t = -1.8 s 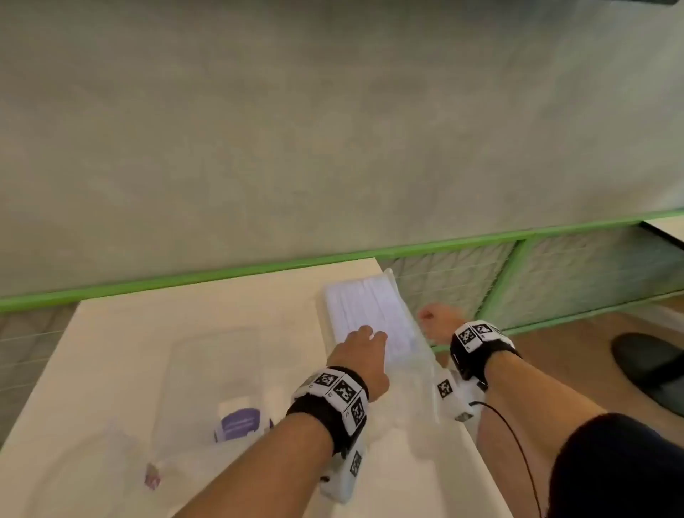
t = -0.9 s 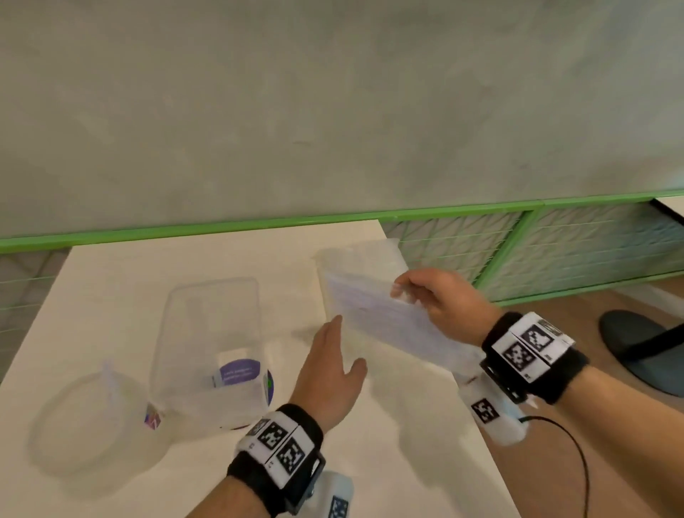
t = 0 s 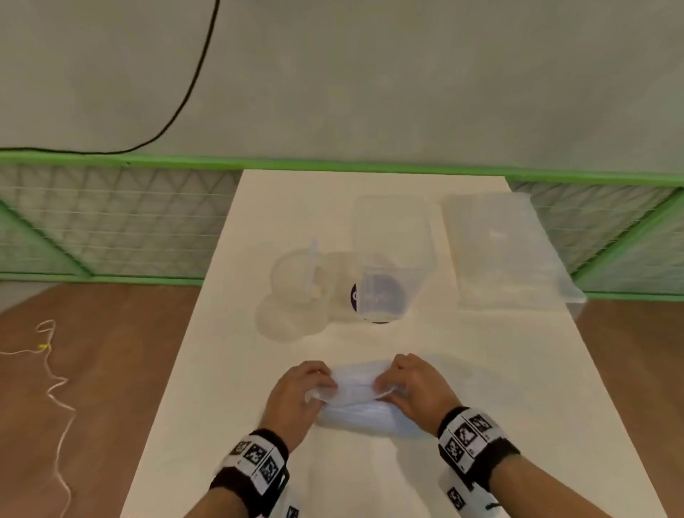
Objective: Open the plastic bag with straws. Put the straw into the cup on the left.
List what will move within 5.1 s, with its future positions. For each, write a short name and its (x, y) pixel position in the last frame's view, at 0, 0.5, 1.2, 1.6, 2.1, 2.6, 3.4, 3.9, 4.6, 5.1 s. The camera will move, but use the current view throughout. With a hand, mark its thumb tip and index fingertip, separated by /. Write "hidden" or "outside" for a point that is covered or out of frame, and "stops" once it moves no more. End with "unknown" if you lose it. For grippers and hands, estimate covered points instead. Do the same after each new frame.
clear plastic bag of straws: (358, 398) (360, 392) (363, 388) (354, 375) (356, 380) (355, 377) (364, 378) (369, 372) (376, 383) (365, 390)
left hand: (321, 404)/(343, 391) (320, 384)/(328, 376) (278, 362)/(284, 363) (265, 352)/(270, 351) (311, 366)/(304, 355) (289, 377)/(300, 320) (298, 386)/(318, 338) (299, 393)/(319, 320) (287, 382)/(327, 357) (286, 398)/(304, 333)
right hand: (376, 403)/(377, 396) (356, 385)/(350, 362) (429, 357)/(431, 359) (487, 353)/(487, 351) (440, 360)/(434, 360) (440, 374)/(433, 350) (431, 386)/(412, 331) (450, 386)/(424, 326) (452, 380)/(429, 355) (453, 382)/(419, 335)

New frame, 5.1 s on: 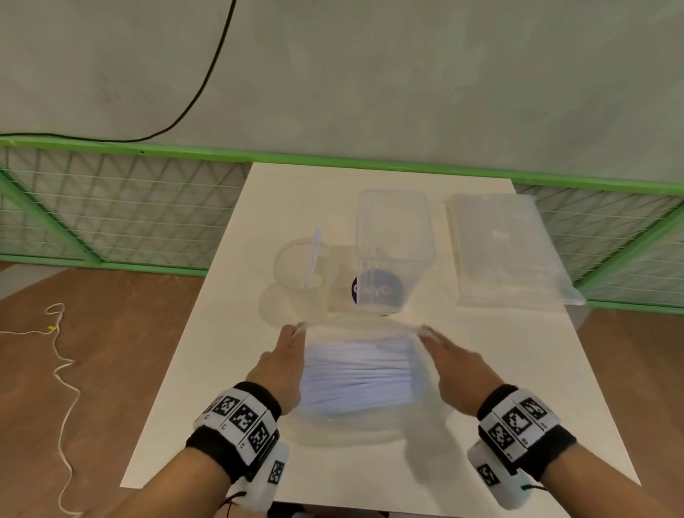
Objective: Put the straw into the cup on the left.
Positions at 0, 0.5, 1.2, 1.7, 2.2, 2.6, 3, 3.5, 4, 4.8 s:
clear plastic bag of straws: (360, 374) (361, 342) (356, 357) (363, 345) (353, 362) (356, 358) (355, 365) (346, 369) (339, 379) (367, 354)
left hand: (283, 379)/(304, 319) (278, 376)/(302, 307) (284, 375)/(305, 308) (284, 368)/(301, 294) (278, 378)/(301, 314) (283, 394)/(299, 322) (281, 401)/(294, 327) (274, 400)/(285, 328) (268, 403)/(281, 332) (306, 377)/(309, 308)
right hand: (447, 373)/(416, 326) (448, 367)/(421, 309) (440, 381)/(414, 324) (442, 370)/(419, 310) (436, 373)/(415, 322) (348, 403)/(321, 380) (327, 423)/(318, 402) (332, 443)/(322, 429) (330, 455)/(324, 445) (351, 397)/(346, 387)

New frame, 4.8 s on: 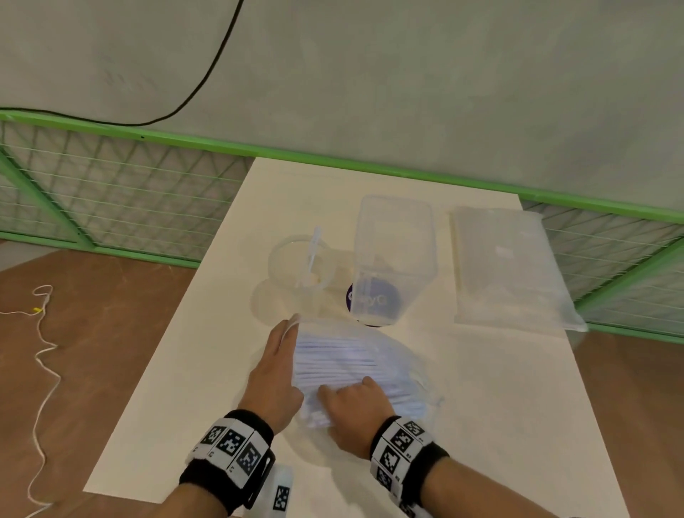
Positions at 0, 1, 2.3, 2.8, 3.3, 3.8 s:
clear plastic bag of straws: (358, 368) (344, 361) (307, 358) (313, 362) (310, 359) (320, 359)
bunch of white wrapped straws: hidden (355, 405) (354, 344) (331, 190) (295, 260) (295, 260)
left hand: (292, 389)/(300, 316) (275, 389)/(283, 316) (245, 383)/(263, 309) (240, 385)/(264, 313) (246, 382)/(271, 309) (248, 389)/(274, 318)
right hand: (338, 413)/(333, 401) (339, 392)/(336, 396) (323, 350)/(337, 363) (300, 187)/(311, 196) (292, 271)/(278, 265) (322, 429)/(312, 408)

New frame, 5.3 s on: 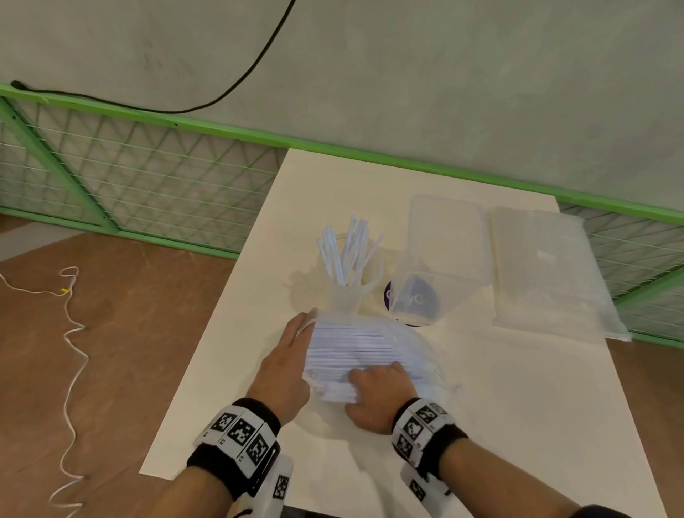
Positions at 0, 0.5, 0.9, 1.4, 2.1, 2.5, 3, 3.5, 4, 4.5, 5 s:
bunch of white wrapped straws: (369, 392) (399, 380) (427, 236) (348, 254) hidden hidden hidden hidden hidden hidden hidden
bunch of white wrapped straws: hidden hidden hidden hidden hidden hidden hidden (371, 385) (395, 380) (462, 125) (346, 255)
right hand: (350, 399)/(355, 383) (371, 385)/(387, 396) (389, 247)/(395, 249) (340, 230)/(376, 200) (360, 390)/(346, 371) (366, 400)/(357, 389) (362, 388)/(356, 381) (345, 389)/(350, 374) (362, 381)/(370, 392) (406, 150)/(407, 162) (353, 217)/(381, 188)

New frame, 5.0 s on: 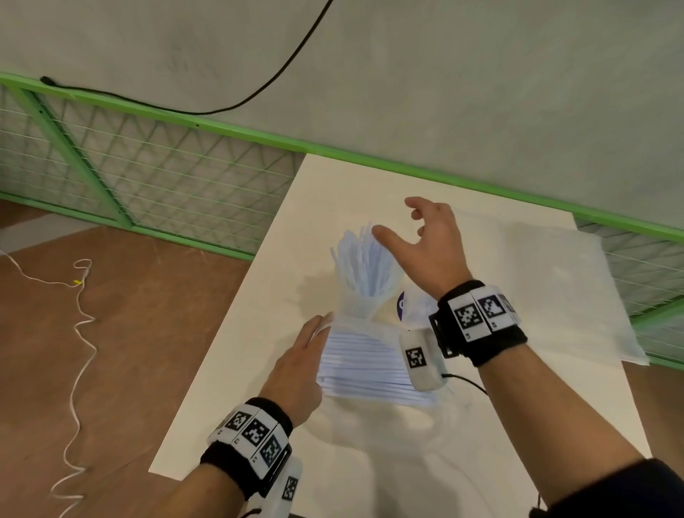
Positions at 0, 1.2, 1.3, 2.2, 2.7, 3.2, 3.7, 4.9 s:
clear plastic bag of straws: (374, 366) (367, 361) (367, 361) (369, 361) (368, 361) (369, 361) (368, 363) (389, 374)
bunch of white wrapped straws: (367, 265) (352, 264) (352, 265) (354, 266) (360, 262) (359, 266) (367, 269) (367, 269)
left hand: (308, 379)/(335, 314) (298, 378)/(328, 313) (300, 376)/(328, 312) (301, 375)/(330, 311) (301, 373)/(329, 310) (300, 377)/(329, 311) (305, 377)/(331, 312) (313, 395)/(347, 332)
right hand: (376, 227)/(405, 200) (342, 247)/(336, 233) (339, 250)/(338, 239) (335, 252)/(343, 226) (359, 223)/(355, 219) (358, 225)/(356, 224) (362, 229)/(347, 214) (377, 442)/(374, 427)

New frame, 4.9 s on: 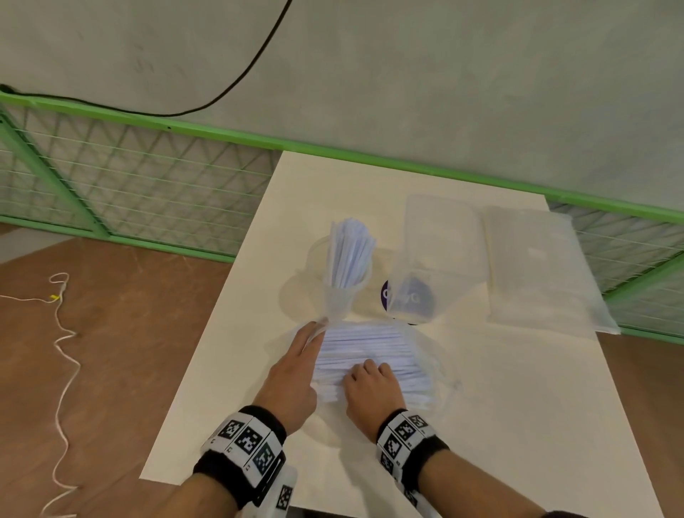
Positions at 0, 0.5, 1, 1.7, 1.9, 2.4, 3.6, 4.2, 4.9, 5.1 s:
clear plastic bag of straws: (374, 360) (366, 352) (360, 351) (359, 355) (360, 355) (369, 350) (371, 358) (363, 351) (362, 357) (361, 358)
bunch of white wrapped straws: hidden (366, 363) (389, 349) (337, 255) hidden hidden hidden hidden hidden hidden
bunch of white wrapped straws: hidden hidden hidden hidden hidden hidden (372, 393) (388, 376) (378, 198) (345, 247)
right hand: (368, 428)/(364, 414) (349, 363)/(364, 369) (360, 354)/(367, 365) (318, 243)/(346, 215) (333, 221)/(358, 191) (359, 390)/(349, 375) (356, 396)/(353, 379) (363, 379)/(380, 377) (344, 205)/(355, 205) (329, 259)/(360, 208)

